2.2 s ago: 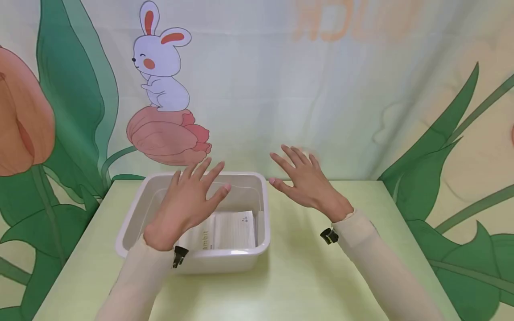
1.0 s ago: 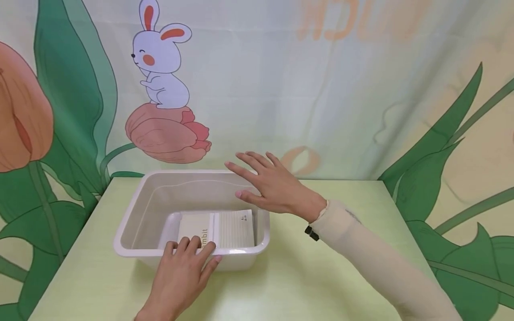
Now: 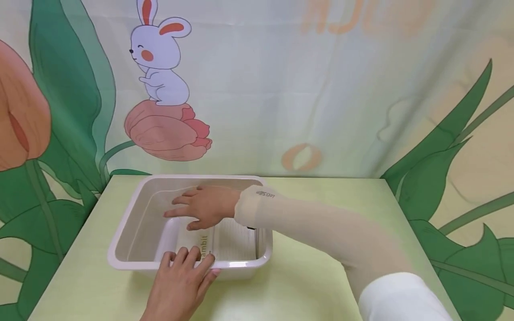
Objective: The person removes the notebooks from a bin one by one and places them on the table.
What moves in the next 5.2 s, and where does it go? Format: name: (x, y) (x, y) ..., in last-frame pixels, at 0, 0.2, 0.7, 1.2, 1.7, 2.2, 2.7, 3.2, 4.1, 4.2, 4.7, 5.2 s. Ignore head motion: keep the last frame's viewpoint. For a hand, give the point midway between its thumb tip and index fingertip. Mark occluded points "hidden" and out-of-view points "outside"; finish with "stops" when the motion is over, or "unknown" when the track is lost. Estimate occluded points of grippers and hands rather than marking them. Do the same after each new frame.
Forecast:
cream Gambit notebook with dark spine: (217, 241) (217, 241) (217, 241) (217, 241) (215, 243) (212, 244) (205, 242) (188, 225) (283, 153) (303, 160) (320, 211) (303, 213)
right hand: (180, 215) (183, 226) (186, 234) (188, 235) (186, 239) (186, 232) (184, 228) (177, 195) (298, 129) (316, 136) (309, 176) (290, 179)

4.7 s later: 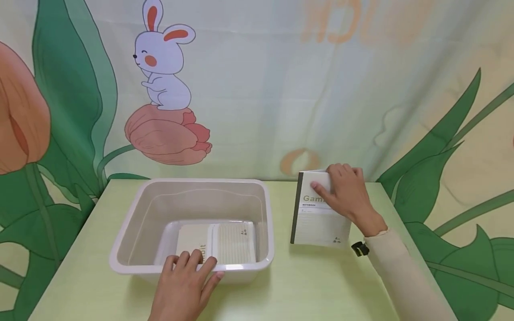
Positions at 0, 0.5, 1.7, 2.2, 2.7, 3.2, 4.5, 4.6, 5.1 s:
cream Gambit notebook with dark spine: (323, 210) (305, 214) (306, 210) stops
right hand: (308, 179) (288, 182) (282, 178) (265, 179) (221, 197) (184, 208) (187, 239) stops

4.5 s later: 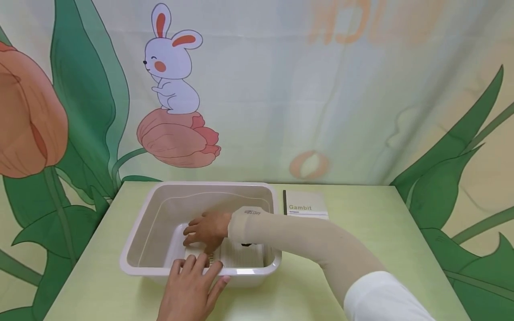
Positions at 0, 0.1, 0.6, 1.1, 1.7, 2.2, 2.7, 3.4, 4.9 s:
cream Gambit notebook with dark spine: (225, 250) (225, 250) (225, 250) (226, 250) (226, 250) (226, 249) (224, 245) (212, 231) (322, 182)
right hand: (196, 241) (196, 241) (197, 244) (196, 241) (195, 243) (195, 240) (195, 231) (191, 205) (326, 161)

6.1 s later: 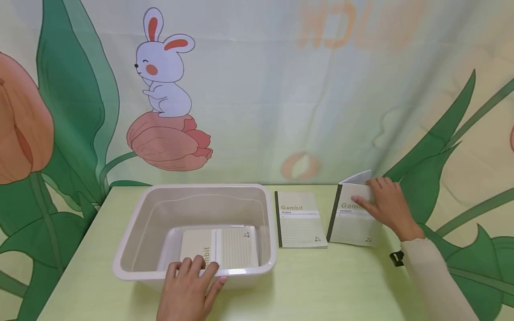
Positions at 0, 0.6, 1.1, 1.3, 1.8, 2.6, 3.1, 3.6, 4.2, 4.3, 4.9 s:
cream Gambit notebook with dark spine: (356, 214) (351, 214) (345, 218) stops
right hand: (344, 190) (326, 184) (317, 187) (318, 186) (315, 176) (268, 173) (220, 177) (180, 188) (175, 221) (176, 226) (185, 242)

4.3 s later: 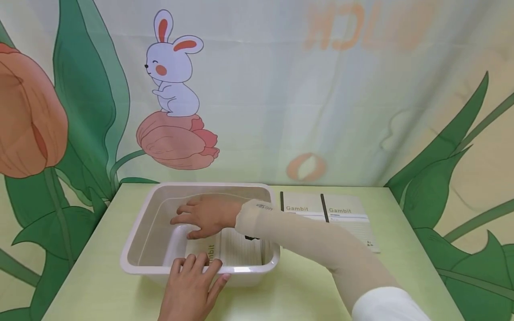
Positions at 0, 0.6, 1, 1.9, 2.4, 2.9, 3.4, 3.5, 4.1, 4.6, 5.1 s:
cream Gambit notebook with dark spine: (222, 248) (222, 248) (222, 248) (224, 251) (224, 250) (224, 247) (218, 237) (218, 235) (217, 235) (215, 237) (219, 245)
right hand: (182, 223) (191, 239) (192, 243) (196, 244) (193, 239) (194, 236) (195, 216) (197, 214) (198, 214) (192, 218) (190, 233)

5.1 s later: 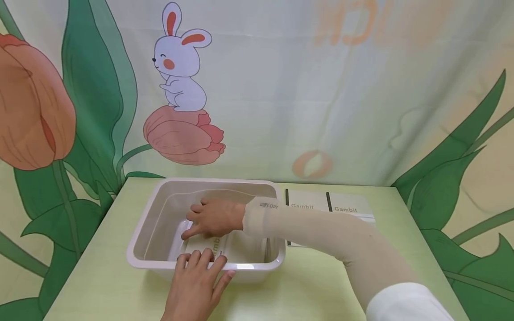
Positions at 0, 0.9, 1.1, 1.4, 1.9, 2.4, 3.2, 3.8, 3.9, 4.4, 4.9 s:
cream Gambit notebook with dark spine: (226, 242) (227, 246) (226, 247) (228, 245) (221, 230) (223, 195) (331, 182) (352, 248) (347, 255) (326, 277) (323, 279)
right hand: (195, 228) (196, 233) (195, 232) (199, 234) (196, 214) (209, 168) (324, 150) (330, 200) (325, 208) (300, 229) (296, 231)

